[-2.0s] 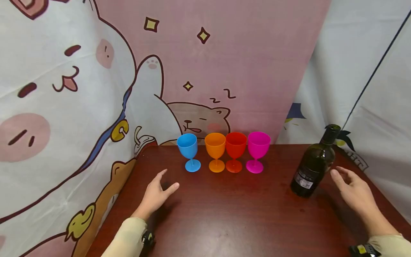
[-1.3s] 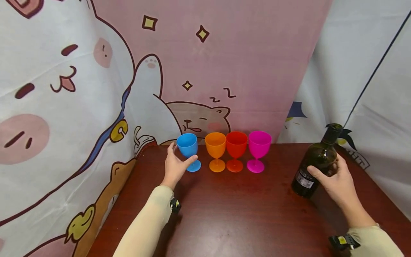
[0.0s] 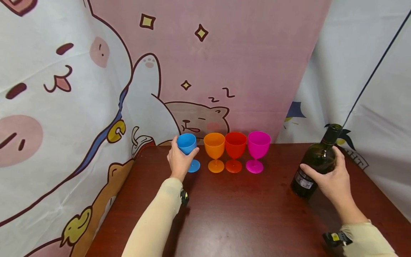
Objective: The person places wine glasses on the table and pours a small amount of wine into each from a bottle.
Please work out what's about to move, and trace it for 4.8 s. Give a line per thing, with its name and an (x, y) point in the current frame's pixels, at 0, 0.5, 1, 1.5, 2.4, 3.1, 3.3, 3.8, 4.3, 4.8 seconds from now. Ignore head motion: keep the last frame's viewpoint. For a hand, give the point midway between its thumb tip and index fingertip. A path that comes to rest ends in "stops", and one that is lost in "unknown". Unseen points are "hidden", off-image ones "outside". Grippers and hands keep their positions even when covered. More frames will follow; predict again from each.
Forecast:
blue plastic wine glass: (189, 150) (189, 149) (189, 149) (188, 158) (217, 173) stops
dark green wine bottle: (316, 163) (316, 163) (316, 163) (316, 163) (297, 161) (286, 152) (285, 152) (286, 148) (286, 144) (284, 143)
left hand: (191, 142) (192, 141) (192, 142) (192, 151) (222, 166) stops
right hand: (323, 155) (323, 154) (323, 154) (323, 154) (296, 158) (282, 150) (279, 149) (272, 148) (268, 145) (265, 145)

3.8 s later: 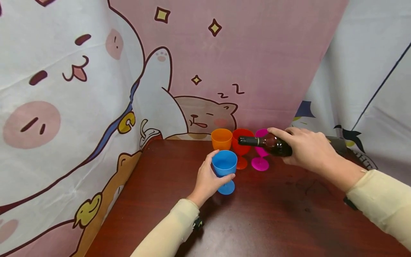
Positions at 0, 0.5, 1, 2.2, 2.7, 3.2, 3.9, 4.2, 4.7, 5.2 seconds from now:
dark green wine bottle: (294, 146) (294, 142) (292, 141) (290, 138) (291, 138) (291, 138) (291, 138) (290, 141) (285, 150) (283, 157)
right hand: (281, 145) (277, 142) (274, 142) (270, 142) (271, 142) (271, 143) (271, 143) (269, 147) (267, 155) (267, 160)

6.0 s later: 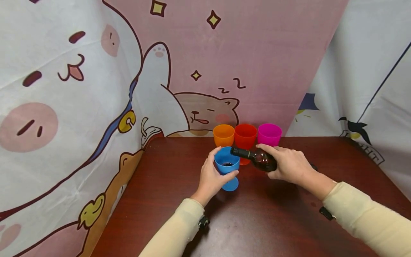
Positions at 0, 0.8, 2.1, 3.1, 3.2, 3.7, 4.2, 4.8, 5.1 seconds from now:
blue plastic wine glass: (227, 166) (231, 167) (234, 167) (229, 167) (226, 167) (207, 165) (191, 162) (188, 149) (195, 143)
dark green wine bottle: (277, 163) (271, 165) (290, 157) (308, 160) (309, 160) (316, 161) stops
left hand: (233, 159) (233, 159) (233, 160) (229, 159) (226, 159) (207, 158) (192, 154) (191, 141) (197, 137)
right hand: (267, 160) (264, 162) (289, 153) (312, 151) (314, 151) (323, 153) (326, 151) stops

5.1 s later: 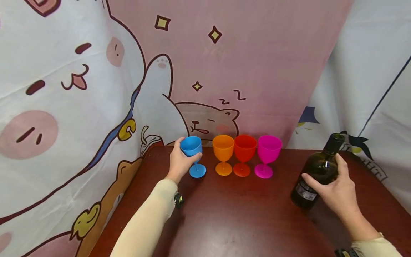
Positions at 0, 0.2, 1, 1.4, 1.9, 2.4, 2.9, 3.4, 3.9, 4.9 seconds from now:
orange plastic wine glass: (223, 153) (223, 153) (223, 153) (223, 153) (223, 153) (223, 153) (227, 151) (230, 168) (242, 182) (237, 185)
dark green wine bottle: (318, 173) (318, 174) (318, 174) (318, 173) (318, 173) (318, 174) (317, 173) (318, 173) (318, 173) (299, 172)
left hand: (196, 146) (199, 146) (202, 146) (202, 145) (213, 139) (231, 142) (230, 143) (231, 158) (242, 171) (241, 175)
right hand: (326, 164) (326, 164) (325, 163) (326, 164) (326, 164) (326, 164) (326, 164) (327, 164) (327, 164) (297, 168)

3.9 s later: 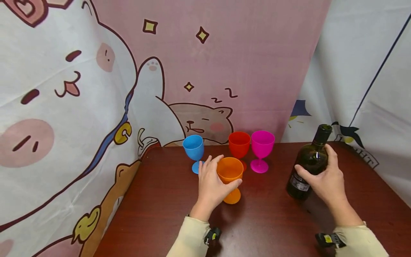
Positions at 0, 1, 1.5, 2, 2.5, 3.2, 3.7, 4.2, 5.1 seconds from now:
dark green wine bottle: (309, 165) (290, 165) (290, 159) (294, 149) (294, 142) (296, 138) (296, 137) (295, 138) (279, 165)
right hand: (318, 155) (288, 161) (276, 160) (276, 153) (275, 148) (275, 148) (274, 147) (274, 148) (263, 169)

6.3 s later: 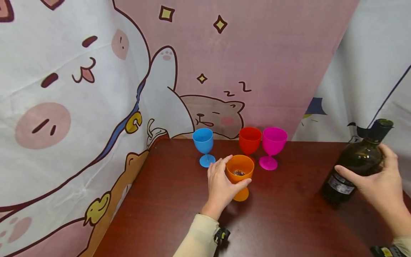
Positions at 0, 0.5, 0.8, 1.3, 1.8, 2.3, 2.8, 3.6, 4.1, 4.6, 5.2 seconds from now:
orange plastic wine glass: (240, 175) (244, 173) (246, 173) (236, 159) (235, 149) (234, 145) (235, 140) stops
red plastic wine glass: (249, 143) (249, 143) (249, 143) (249, 143) (249, 143) (249, 143) (249, 143) (254, 145) (258, 166) (251, 173) (251, 173)
left hand: (245, 167) (246, 167) (245, 165) (234, 151) (233, 144) (232, 142) (245, 136) (258, 137) (264, 157) (258, 165) (258, 164)
right hand: (363, 154) (360, 160) (361, 160) (362, 160) (362, 160) (362, 160) (361, 160) (362, 161) stops

